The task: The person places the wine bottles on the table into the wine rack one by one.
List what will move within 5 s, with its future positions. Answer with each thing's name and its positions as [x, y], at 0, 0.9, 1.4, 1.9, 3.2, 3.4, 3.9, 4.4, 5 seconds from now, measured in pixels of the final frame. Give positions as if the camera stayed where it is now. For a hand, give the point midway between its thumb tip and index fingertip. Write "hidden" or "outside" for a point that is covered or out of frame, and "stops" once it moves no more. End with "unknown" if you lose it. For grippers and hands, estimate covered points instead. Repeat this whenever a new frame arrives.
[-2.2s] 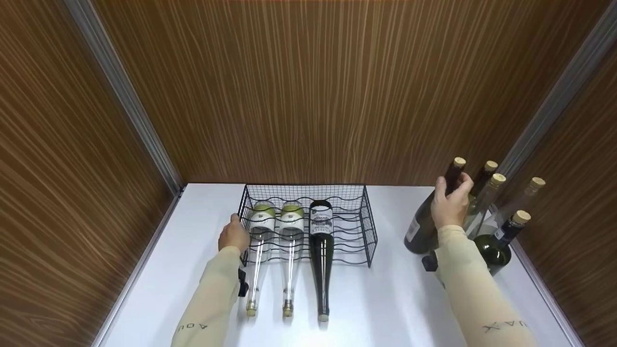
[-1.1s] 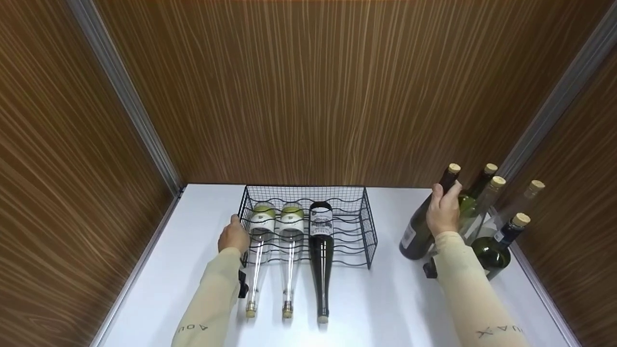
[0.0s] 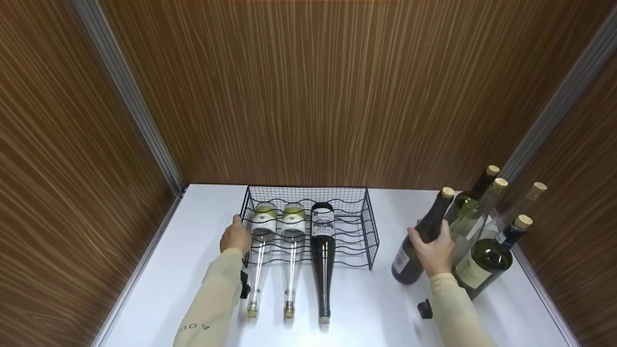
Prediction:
dark tapered wine bottle with pale purple label: [417, 244] [418, 247] [418, 249] [417, 250] [385, 262] [382, 269] [371, 286] [364, 301] [356, 306]
left hand: [248, 220] [248, 221] [249, 222] [248, 219] [314, 231] [323, 243] [340, 275] [333, 296] [324, 305]
right hand: [423, 221] [413, 256] [412, 256] [414, 257] [403, 272] [400, 277] [391, 290] [382, 302] [372, 307]

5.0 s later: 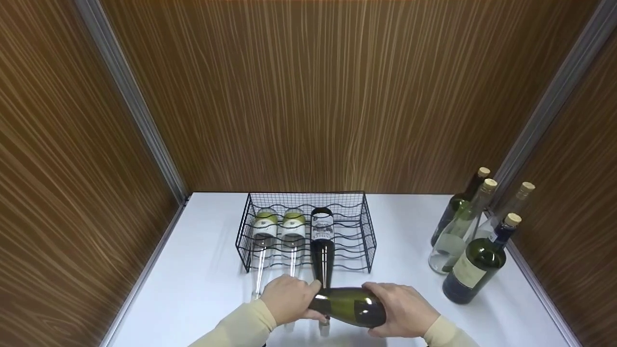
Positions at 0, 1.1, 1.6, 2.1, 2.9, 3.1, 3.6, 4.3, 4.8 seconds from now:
dark tapered wine bottle with pale purple label: [354, 306] [341, 297] [340, 291] [337, 279] [341, 267] [343, 261] [344, 262] [347, 260] [350, 261]
left hand: [323, 305] [306, 318] [310, 315] [315, 306] [337, 293] [342, 290] [350, 288] [355, 286] [359, 289]
right hand: [370, 307] [378, 230] stops

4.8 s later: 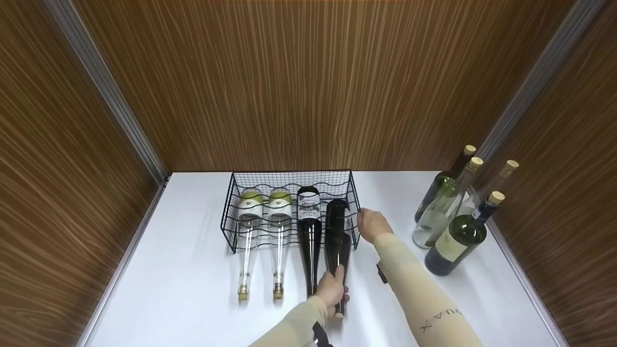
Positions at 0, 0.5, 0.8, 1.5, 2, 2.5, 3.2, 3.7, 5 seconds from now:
left hand: [346, 267] [350, 265] [349, 256] [352, 253] [353, 267] [353, 268] [350, 265] [350, 266] [344, 258]

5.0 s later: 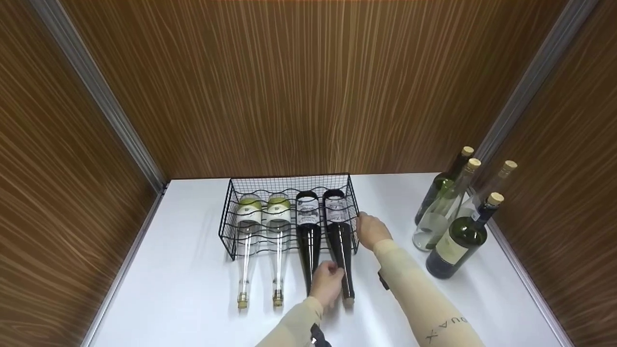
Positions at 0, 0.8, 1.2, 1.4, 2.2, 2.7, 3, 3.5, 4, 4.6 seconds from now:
left hand: [344, 263] [244, 203] [230, 208] stops
right hand: [362, 217] [363, 218] [363, 218] [362, 218] [362, 215] [378, 217] [397, 218] [470, 206] [490, 209] [474, 218]

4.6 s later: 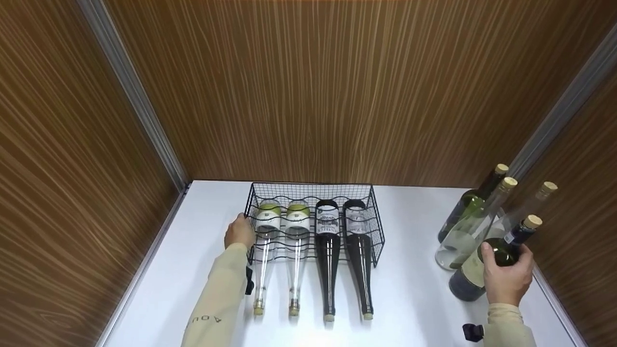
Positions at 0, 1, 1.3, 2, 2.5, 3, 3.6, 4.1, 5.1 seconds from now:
green wine bottle with cream label and blue neck: [490, 261] [485, 261] [470, 259] [428, 261] [422, 261] [424, 258] [425, 254] [420, 255] [391, 276]
left hand: [254, 216] [254, 216] [253, 216] [254, 217] [253, 216] [253, 217] [252, 216] [263, 206] [361, 257]
right hand: [507, 240] [476, 261] [463, 259] [421, 264] [417, 264] [418, 261] [422, 261] [421, 264] [404, 280]

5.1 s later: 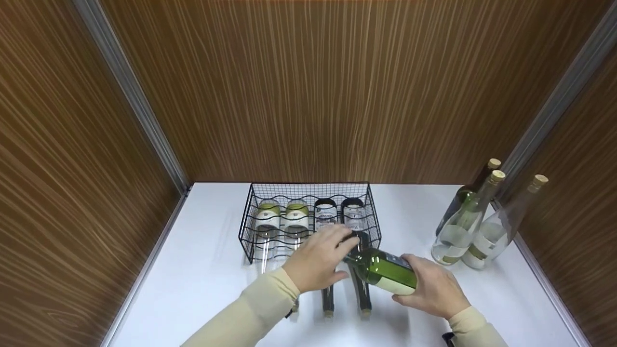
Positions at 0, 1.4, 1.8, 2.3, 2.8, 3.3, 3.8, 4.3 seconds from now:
green wine bottle with cream label and blue neck: [388, 271] [368, 282] [354, 264] [327, 226] [301, 211] [277, 208] [268, 209] [264, 214]
left hand: [359, 254] [346, 275] [333, 259] [296, 226] [275, 224] [261, 224] [255, 229] [254, 234]
right hand: [401, 275] [385, 281] [385, 263] [397, 234] [384, 221] [379, 220] stops

